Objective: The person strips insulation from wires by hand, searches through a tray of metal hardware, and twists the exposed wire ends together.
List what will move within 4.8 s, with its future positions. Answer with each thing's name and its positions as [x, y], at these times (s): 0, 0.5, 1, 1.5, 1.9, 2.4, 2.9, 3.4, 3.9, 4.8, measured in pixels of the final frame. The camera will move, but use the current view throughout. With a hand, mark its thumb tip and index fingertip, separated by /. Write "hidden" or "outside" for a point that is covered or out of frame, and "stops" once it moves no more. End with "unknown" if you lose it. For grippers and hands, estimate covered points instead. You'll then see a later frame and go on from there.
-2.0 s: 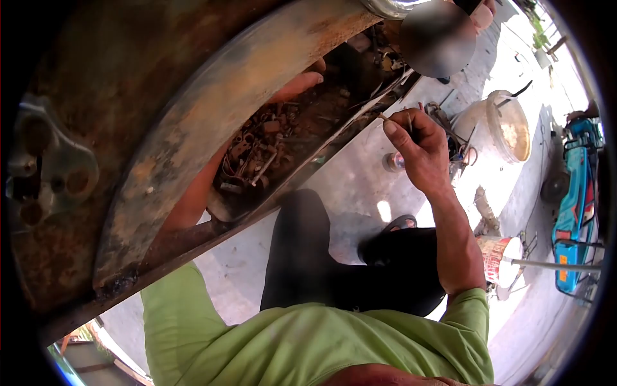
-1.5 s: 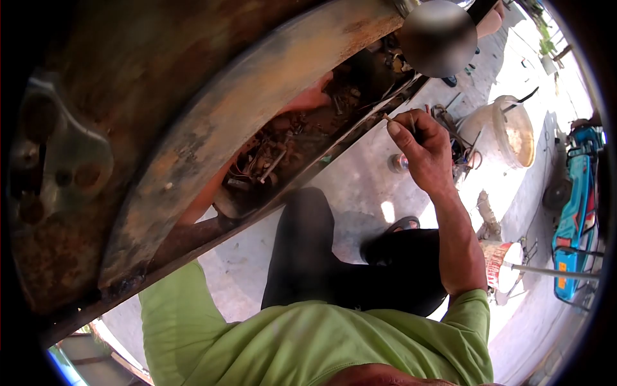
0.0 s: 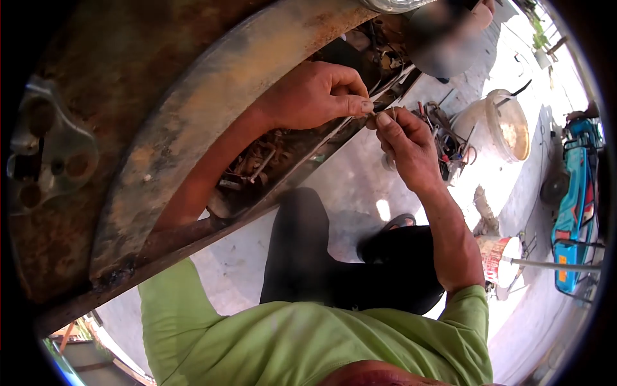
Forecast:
thin bent metal wire piece: [384, 112] [385, 117] [394, 122] [390, 118] [394, 115] [385, 120] [382, 121] [386, 125] stops
left hand: [367, 105]/[364, 100] [375, 109]/[357, 119] [378, 107]/[365, 120] [369, 123]/[369, 117] [369, 86]/[360, 107] [370, 122]/[363, 121] [371, 104]/[348, 117] [298, 70]/[295, 67] [296, 102]/[301, 97] [303, 98]/[296, 89]
right hand: [380, 115]/[370, 126] [376, 124]/[374, 126] [380, 125]/[384, 122] [385, 122]/[378, 134] [394, 114]/[382, 129] [382, 126]/[373, 140] [373, 125]/[370, 126] [377, 127]/[382, 127] [377, 133]/[380, 129] [377, 134]/[377, 128]

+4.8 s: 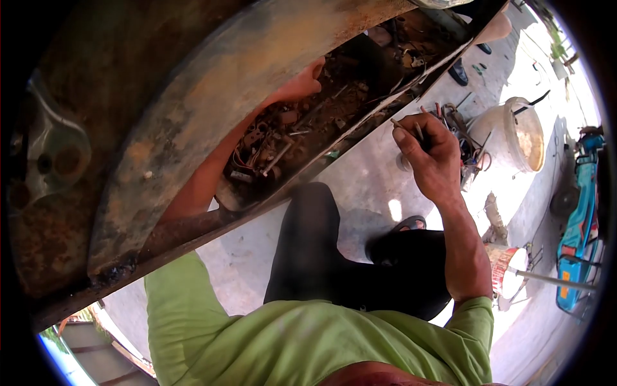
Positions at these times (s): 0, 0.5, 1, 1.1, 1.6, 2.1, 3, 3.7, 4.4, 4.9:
thin bent metal wire piece: [404, 127] [402, 124] [406, 126] [405, 125] [402, 127] [401, 126] [396, 124] [397, 125] [402, 123] [405, 113]
left hand: [322, 92]/[314, 82] [293, 82]/[295, 71] [319, 105]/[322, 101] [323, 103]/[326, 98] [338, 113]/[348, 100] [322, 80]/[324, 70] [312, 86]/[317, 84] [313, 83]/[316, 78] [327, 85]/[325, 81] [384, 97]/[388, 94]
right hand: [397, 134]/[397, 128] [395, 130]/[395, 127] [401, 131]/[403, 129] [400, 130]/[402, 129] [396, 130]/[399, 130] [395, 133]/[395, 127] [391, 132]/[393, 128] [392, 132]/[395, 126] [400, 130]/[396, 123] [403, 119]/[400, 116]

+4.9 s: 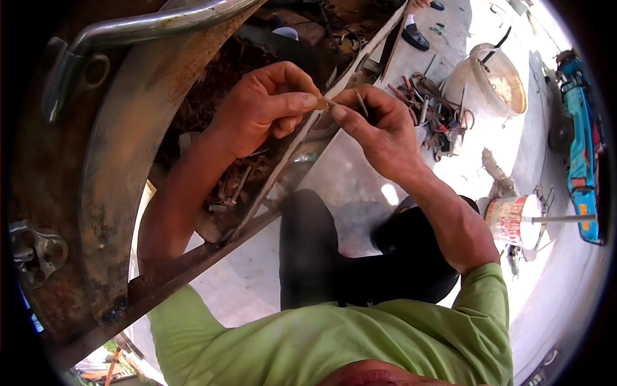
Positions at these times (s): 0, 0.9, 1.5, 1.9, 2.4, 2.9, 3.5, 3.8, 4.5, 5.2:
thin bent metal wire piece: [339, 104] [344, 106] [350, 105] [348, 105] [346, 105] [352, 104] [347, 110] [351, 111] [351, 119] [346, 113]
small brass nut: [321, 102] [329, 101] [331, 100] [329, 101] [330, 106] [330, 105] [331, 104] [333, 104] [333, 106] [330, 112]
left hand: [309, 97]/[313, 92] [323, 105]/[327, 93] [325, 103]/[330, 96] [324, 108]/[328, 97] [323, 112]/[329, 100] [322, 112]/[324, 101] [325, 106]/[323, 108] [326, 106]/[323, 107] [328, 105]/[320, 118] [323, 116]/[327, 103]
right hand: [337, 112]/[337, 108] [341, 116]/[343, 106] [347, 115]/[350, 104] [345, 113]/[346, 114] [345, 103]/[335, 119] [340, 111]/[335, 123] [340, 116]/[347, 109] [341, 119]/[346, 111] [347, 117]/[350, 110] [339, 119]/[339, 117]

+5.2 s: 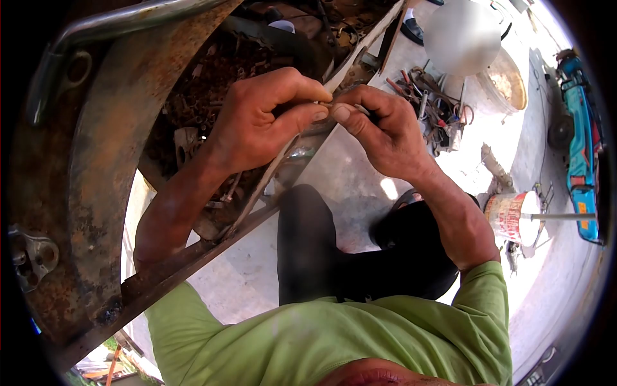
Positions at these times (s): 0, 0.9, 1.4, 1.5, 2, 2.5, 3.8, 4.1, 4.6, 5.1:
thin bent metal wire piece: [343, 106] [347, 107] [351, 111] [351, 111] [350, 113] [350, 113] [349, 109] [342, 108] [352, 95] [347, 98]
left hand: [319, 110]/[323, 96] [316, 107]/[319, 99] [322, 109]/[320, 102] [321, 109]/[322, 101] [322, 112]/[323, 104] [320, 113]/[325, 103] [320, 115]/[322, 108] [309, 92]/[298, 98] [223, 37]/[239, 44] [268, 74]/[266, 74]
right hand: [336, 113]/[336, 110] [338, 115]/[345, 110] [347, 117]/[347, 108] [344, 115]/[345, 107] [351, 119]/[350, 108] [347, 120]/[348, 109] [338, 114]/[338, 127] [335, 115]/[341, 108] [347, 98]/[343, 104] [340, 103]/[341, 111]

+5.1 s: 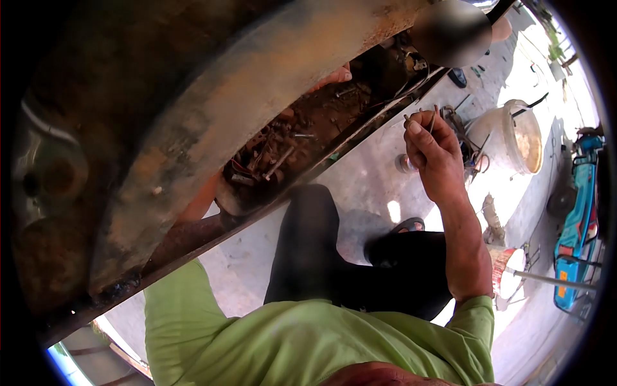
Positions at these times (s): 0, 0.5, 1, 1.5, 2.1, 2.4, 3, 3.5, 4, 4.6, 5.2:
thin bent metal wire piece: [418, 121] [411, 122] [411, 122] [409, 123] [410, 125] [408, 124] [411, 121] [409, 123] [403, 123] stops
left hand: [344, 69]/[340, 68] [353, 116]/[362, 105] [328, 71]/[326, 66] [346, 95]/[356, 85] [311, 58]/[310, 54] [325, 63]/[324, 60] [317, 53]/[314, 52] [318, 53]/[312, 55] [342, 67]/[344, 64] [332, 65]/[340, 62] [357, 102]/[370, 85]
right hand: [412, 123]/[409, 130] [406, 124]/[403, 131] [404, 127]/[403, 132] [403, 128]/[402, 133] [403, 129]/[402, 134] [402, 130]/[399, 132] [408, 121]/[400, 127] [403, 129]/[397, 130] [399, 128]/[394, 131] [390, 129]/[385, 132] [394, 129]/[391, 133]

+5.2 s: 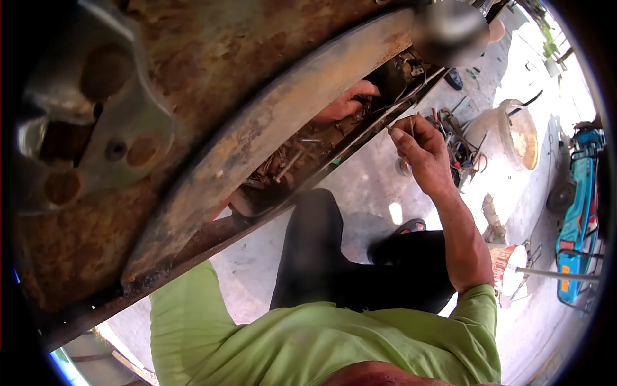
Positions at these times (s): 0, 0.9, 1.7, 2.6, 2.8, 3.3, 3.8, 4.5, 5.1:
thin bent metal wire piece: [400, 128] [404, 126] [404, 130] [407, 132] [407, 131] [405, 132] [406, 131] [405, 130] [415, 130]
left hand: [360, 107]/[371, 92] [313, 49]/[332, 52] [330, 102]/[328, 97] [332, 79]/[333, 73] [308, 68]/[309, 69] [320, 76]/[325, 70] [305, 93]/[309, 91] [325, 97]/[326, 91] [389, 120]/[392, 111]
right hand: [396, 132]/[392, 136] [399, 132]/[395, 136] [400, 134]/[397, 139] [403, 132]/[401, 140] [402, 133]/[400, 139] [400, 134]/[398, 140] [402, 135]/[398, 139] [401, 135]/[396, 137] [410, 133]/[412, 131]

